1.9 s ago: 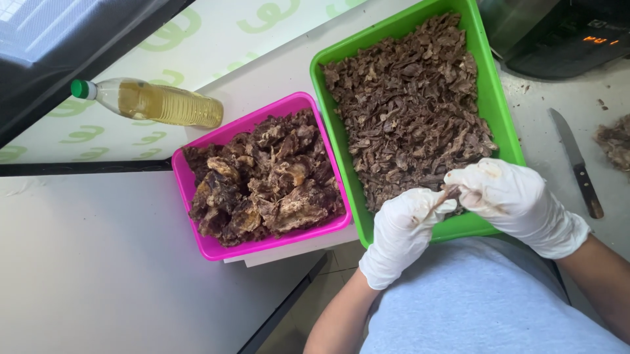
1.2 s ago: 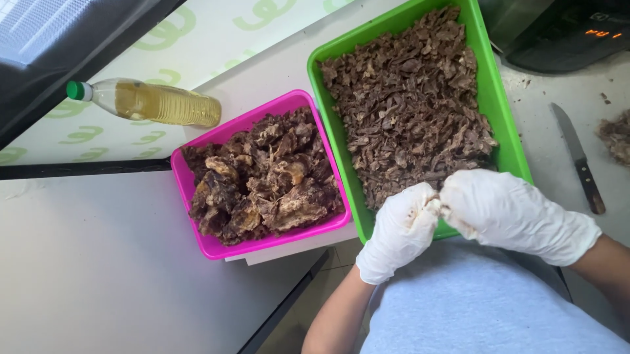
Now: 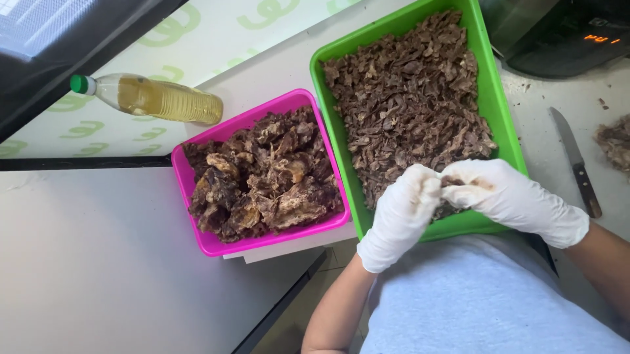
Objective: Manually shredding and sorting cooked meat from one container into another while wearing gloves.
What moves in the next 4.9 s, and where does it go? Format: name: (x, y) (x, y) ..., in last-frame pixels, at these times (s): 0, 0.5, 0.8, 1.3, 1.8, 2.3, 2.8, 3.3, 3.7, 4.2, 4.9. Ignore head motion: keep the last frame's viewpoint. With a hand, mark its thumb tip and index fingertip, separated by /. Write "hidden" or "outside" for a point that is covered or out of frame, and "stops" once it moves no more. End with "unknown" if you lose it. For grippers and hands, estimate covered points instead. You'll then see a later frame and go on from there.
small piece of cooked meat: (448, 182) (430, 179) (434, 180) (428, 185) (427, 181) (429, 159) (410, 145) (440, 148) (454, 170) (445, 171) (399, 152)
left hand: (440, 185)/(437, 185) (411, 172)/(416, 187) (420, 178)/(424, 188) (427, 190)/(422, 181) (399, 168)/(403, 178) (427, 164)/(429, 170) (408, 140)/(410, 163) (432, 146)/(439, 151) (438, 150)/(444, 161) (422, 140)/(439, 157) (352, 133)/(407, 122)
right hand: (449, 193)/(440, 192) (448, 180)/(441, 160) (437, 185)/(430, 172) (431, 189)/(431, 179) (435, 178)/(439, 179) (430, 171)/(441, 172) (440, 174)/(442, 173) (449, 160)/(451, 154) (459, 163)/(456, 154) (455, 172)/(456, 165) (493, 128)/(478, 115)

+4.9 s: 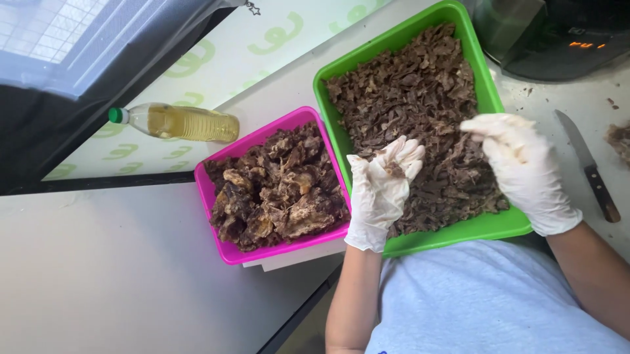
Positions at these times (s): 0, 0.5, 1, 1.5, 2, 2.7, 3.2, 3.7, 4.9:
small piece of cooked meat: (394, 169) (425, 171) (429, 169) (424, 177) (431, 188) (419, 186) (426, 179) (392, 183) hidden
left hand: (347, 153)/(402, 140) (363, 169)/(419, 136) (431, 177)/(427, 169) (422, 183)/(419, 180) (415, 183)/(429, 186) (411, 177)/(416, 172) (417, 188)/(421, 189) (386, 191)/(393, 181) (383, 213)/(383, 197)
right hand: (480, 146)/(464, 135) (438, 174)/(433, 166) (441, 174)/(441, 170) (444, 155)/(445, 153) (447, 194)/(442, 188) (424, 190)/(417, 175) (438, 170)/(436, 161) (451, 132)/(432, 127) unknown

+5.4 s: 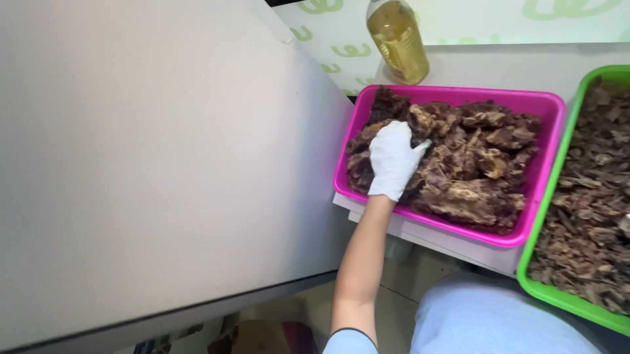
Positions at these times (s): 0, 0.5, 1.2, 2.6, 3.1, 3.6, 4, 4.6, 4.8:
large fatty chunk of cooked meat: (379, 141) (398, 136) outside outside outside outside outside outside outside
left hand: (428, 144)/(406, 134) (376, 126)/(394, 117) outside outside outside outside outside outside outside

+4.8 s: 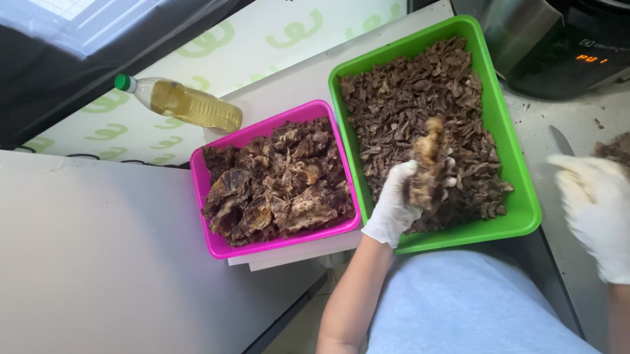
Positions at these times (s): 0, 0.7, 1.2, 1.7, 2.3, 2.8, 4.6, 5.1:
kitchen knife with dark handle: (561, 142) (561, 142) (561, 142) (561, 142) (561, 142) (561, 142) (561, 142) (582, 171)
large fatty chunk of cooked meat: (429, 167) (444, 176) (439, 185) (410, 192) hidden hidden (419, 195) (419, 195)
thin strip of cooked meat: hidden hidden hidden (462, 196) (450, 162) (441, 167) (362, 113) hidden
left hand: (418, 167)/(437, 157) (438, 178)/(442, 173) (416, 168)/(436, 163) (391, 172)/(407, 170) (457, 174)/(439, 152) (449, 170)/(442, 167) (358, 101)/(368, 108) (440, 196)/(402, 193)
right hand: (559, 178)/(552, 167) (500, 188)/(504, 164) (478, 171)/(481, 176) (495, 173)/(481, 174) (469, 145)/(464, 151) (448, 171)/(447, 163) (465, 158)/(469, 164) (580, 200)/(588, 192)

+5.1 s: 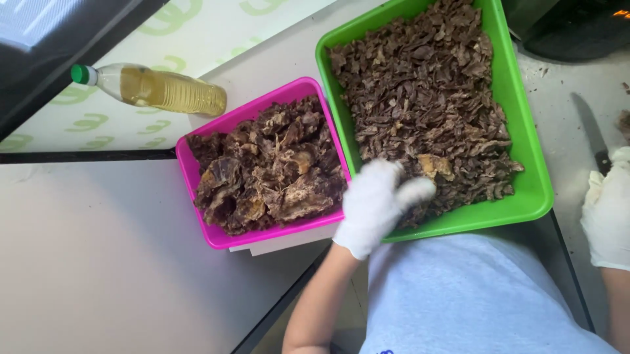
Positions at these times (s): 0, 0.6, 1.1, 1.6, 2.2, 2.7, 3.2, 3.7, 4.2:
kitchen knife with dark handle: (598, 148) (468, 143) (382, 159) (393, 146) (412, 159) (418, 169) (426, 179) hidden hidden
large fatty chunk of cooked meat: (421, 182) (401, 160) (388, 139) (394, 136) (395, 136) (411, 139) (399, 147) (406, 137) (401, 134)
left hand: (434, 186)/(393, 182) (383, 146)/(403, 135) (345, 120)/(371, 101) (355, 121)/(398, 110) (356, 121)/(399, 110) (371, 125)/(412, 119) (360, 122)/(401, 121) (361, 123)/(405, 120) (414, 129)/(414, 121)
right hand: (593, 176)/(603, 166) (504, 188)/(498, 173) (427, 201)/(418, 163) (424, 196)/(420, 154) (430, 205)/(429, 159) (429, 195)/(433, 157) (441, 205)/(438, 168) (427, 194)/(429, 156) (429, 188)/(432, 152)

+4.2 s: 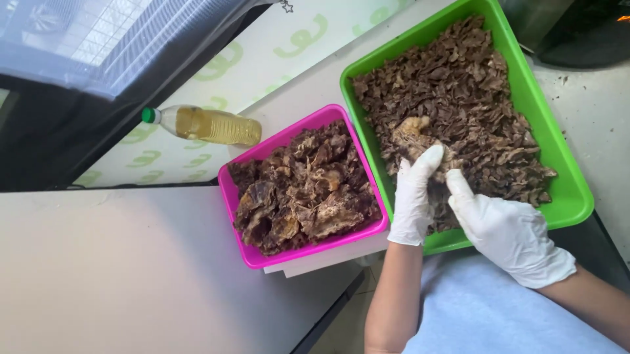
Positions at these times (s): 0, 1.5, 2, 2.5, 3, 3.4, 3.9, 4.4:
kitchen knife with dark handle: hidden (441, 171) (437, 151) hidden hidden hidden hidden hidden
large fatty chunk of cooked meat: (421, 155) (432, 162) (423, 163) (433, 162) (433, 164) (427, 174) (407, 155) (410, 159)
left hand: (434, 150)/(433, 143) (421, 162)/(415, 161) (412, 159)/(411, 160) (445, 185)/(428, 167) (436, 186)/(429, 168) (415, 197)/(408, 162) (407, 192)/(400, 162) (416, 161)/(413, 150)
right hand: (455, 205)/(453, 171) (460, 220)/(461, 181) (464, 201)/(467, 164) (466, 181)/(466, 145) (454, 173)/(454, 156) (452, 166)/(450, 158) (438, 113)/(425, 113) (408, 150)/(403, 142)

